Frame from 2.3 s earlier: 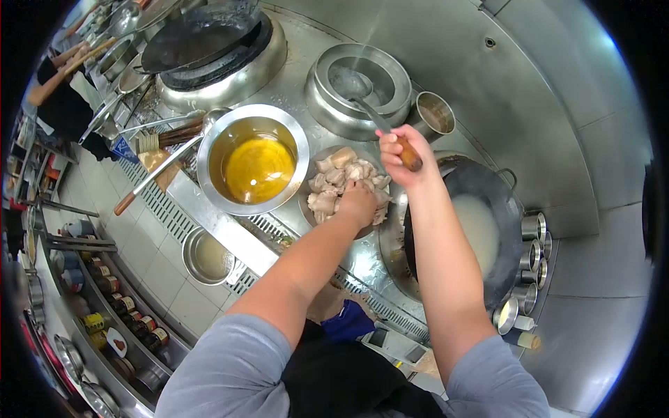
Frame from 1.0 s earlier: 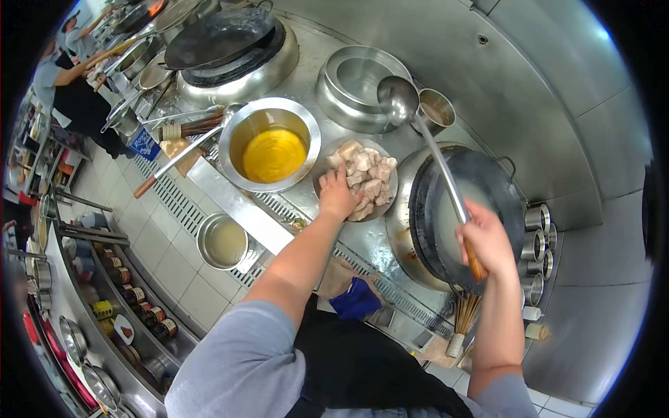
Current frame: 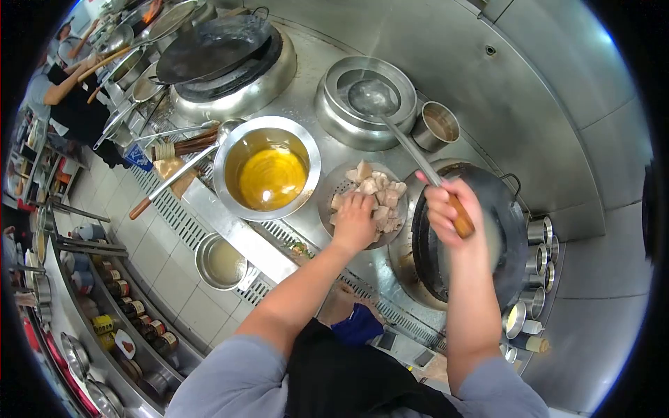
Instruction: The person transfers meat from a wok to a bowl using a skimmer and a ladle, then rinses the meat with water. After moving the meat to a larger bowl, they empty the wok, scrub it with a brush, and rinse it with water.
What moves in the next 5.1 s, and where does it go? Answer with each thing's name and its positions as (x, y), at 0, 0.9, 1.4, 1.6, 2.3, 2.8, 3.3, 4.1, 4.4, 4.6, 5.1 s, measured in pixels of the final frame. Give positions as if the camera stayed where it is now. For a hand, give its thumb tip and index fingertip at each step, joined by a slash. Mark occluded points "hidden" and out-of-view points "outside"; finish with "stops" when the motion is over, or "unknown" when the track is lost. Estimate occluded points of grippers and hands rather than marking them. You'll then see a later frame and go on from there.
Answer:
steel ladle with wooden handle: (408, 145) (500, 253) (503, 351) (484, 356) hidden hidden hidden hidden hidden hidden hidden
batch of meat chunks: (371, 196) (369, 212) stops
left hand: (371, 216)/(370, 200) (378, 185)/(366, 169) (325, 292)/(316, 283) (310, 340)/(300, 331) outside outside unknown
right hand: (448, 184)/(425, 175) (472, 349)/(485, 327) (464, 398)/(474, 385) (454, 389)/(464, 378) (376, 389)/(373, 369) outside/(272, 410) outside unknown

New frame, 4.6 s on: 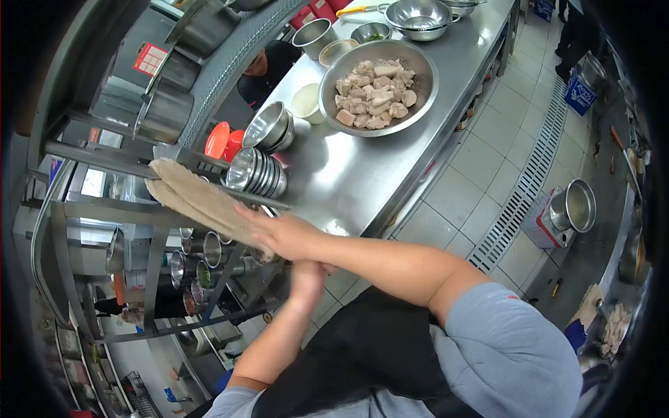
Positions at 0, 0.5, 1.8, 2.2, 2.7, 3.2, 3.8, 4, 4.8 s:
left hand: (312, 246)/(326, 244) (308, 210)/(315, 208) (375, 143)/(382, 148) (395, 155)/(401, 161) (439, 199)/(440, 200) (476, 198)/(475, 200) (472, 209)/(470, 210) (455, 217)/(455, 218) (460, 208)/(458, 210)
right hand: (257, 235)/(239, 204) (409, 238)/(404, 223) (493, 337)/(495, 333) (496, 296)/(501, 287) (574, 317)/(565, 311) (600, 306)/(588, 299) (610, 306)/(605, 307) (608, 315)/(605, 320) (596, 342)/(591, 348)

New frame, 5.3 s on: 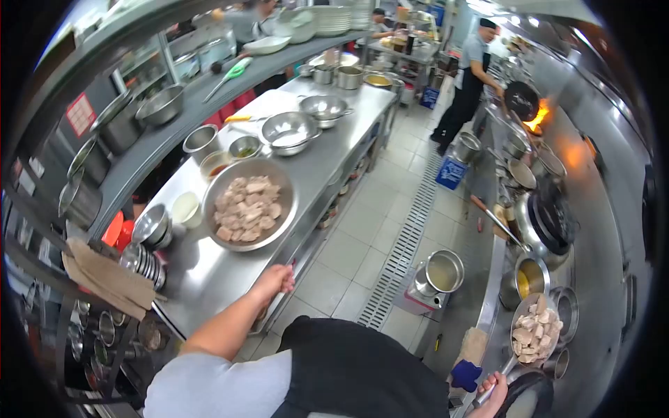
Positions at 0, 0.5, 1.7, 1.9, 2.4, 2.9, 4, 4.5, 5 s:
perforated metal skimmer: (531, 339) (371, 206) (260, 184) (263, 183) (276, 159) (372, 203) (521, 348) hidden hidden
batch of meat chunks: (535, 330) (350, 188) (238, 188) (239, 191) (243, 196) (249, 201) stops
left hand: (289, 265)/(291, 275) (208, 238)/(219, 250) (266, 198)/(265, 176) (266, 207)/(266, 184) (269, 223)/(272, 200) (280, 215)/(284, 189) (267, 239)/(263, 230) (252, 286)/(252, 282) (222, 266)/(226, 280)
right hand: (498, 372)/(496, 376) (371, 299)/(372, 291) (285, 237)/(291, 235) (291, 237)/(300, 233) (314, 224)/(322, 205) (373, 280)/(375, 271) (503, 353)/(497, 351) (452, 322)/(453, 315) (409, 336)/(411, 338)

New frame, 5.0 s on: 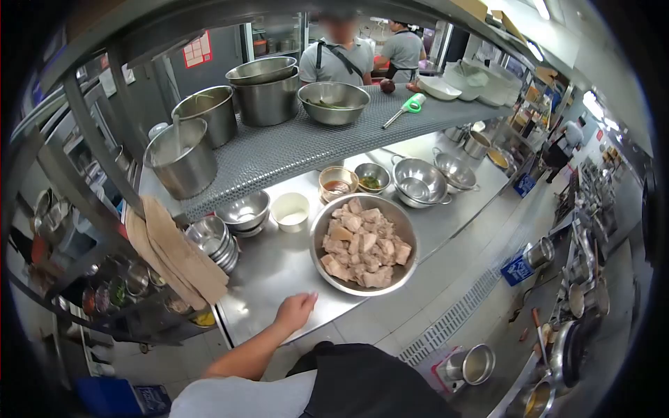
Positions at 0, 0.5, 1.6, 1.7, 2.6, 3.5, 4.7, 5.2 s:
beige towel: (172, 254) (172, 254) (172, 254) (172, 254) (174, 253) (186, 252) stops
left hand: (314, 295)/(308, 306) (320, 240)/(309, 232) (322, 240)/(315, 237) (313, 258)/(310, 259) (208, 298)/(209, 306) (200, 272)/(203, 262) (224, 264)/(219, 253) (253, 275)/(259, 274)
right hand: (426, 409)/(426, 411) (411, 252)/(418, 251) (410, 257)/(423, 253) (410, 255)/(419, 253) (410, 264)/(417, 261) (409, 270)/(419, 267) stops

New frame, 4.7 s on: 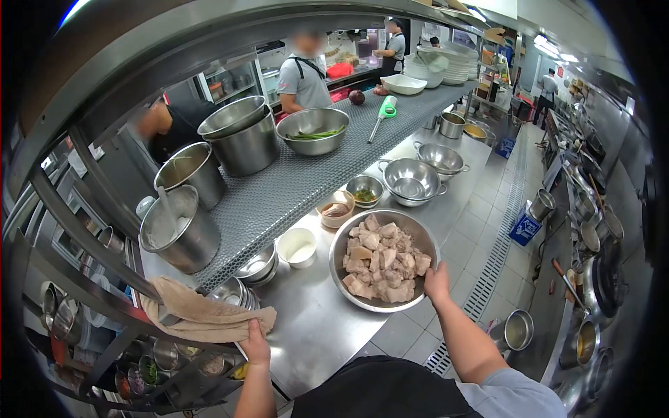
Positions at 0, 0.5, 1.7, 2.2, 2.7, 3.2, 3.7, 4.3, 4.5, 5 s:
blue cloth: hidden hidden outside outside outside outside outside (467, 413) outside outside
left hand: (251, 320)/(242, 311) (284, 322)/(289, 319) outside (540, 406)/(546, 396) outside outside (486, 406)/(486, 405) (477, 404)/(480, 395) (461, 414)/(474, 407) outside/(490, 414)
right hand: (430, 269)/(436, 265) (428, 267)/(436, 264) outside outside outside outside outside outside outside outside

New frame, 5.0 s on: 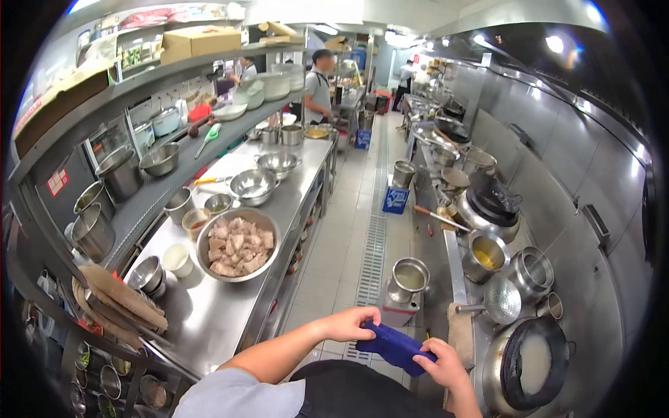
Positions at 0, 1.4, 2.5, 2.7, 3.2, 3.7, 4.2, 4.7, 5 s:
blue cloth: (395, 347) (366, 341) (468, 367) (477, 373) (510, 365) (505, 357) (503, 346) stops
left hand: (372, 339)/(373, 331) (338, 309)/(363, 329) (475, 372)/(473, 360) (485, 376)/(482, 373) (525, 358)/(518, 366) (514, 354)/(513, 355) (510, 346)/(510, 346) stops
right hand: (415, 359)/(423, 353) (388, 338)/(382, 329) (486, 363)/(474, 355) (492, 379)/(487, 370) outside outside outside outside outside

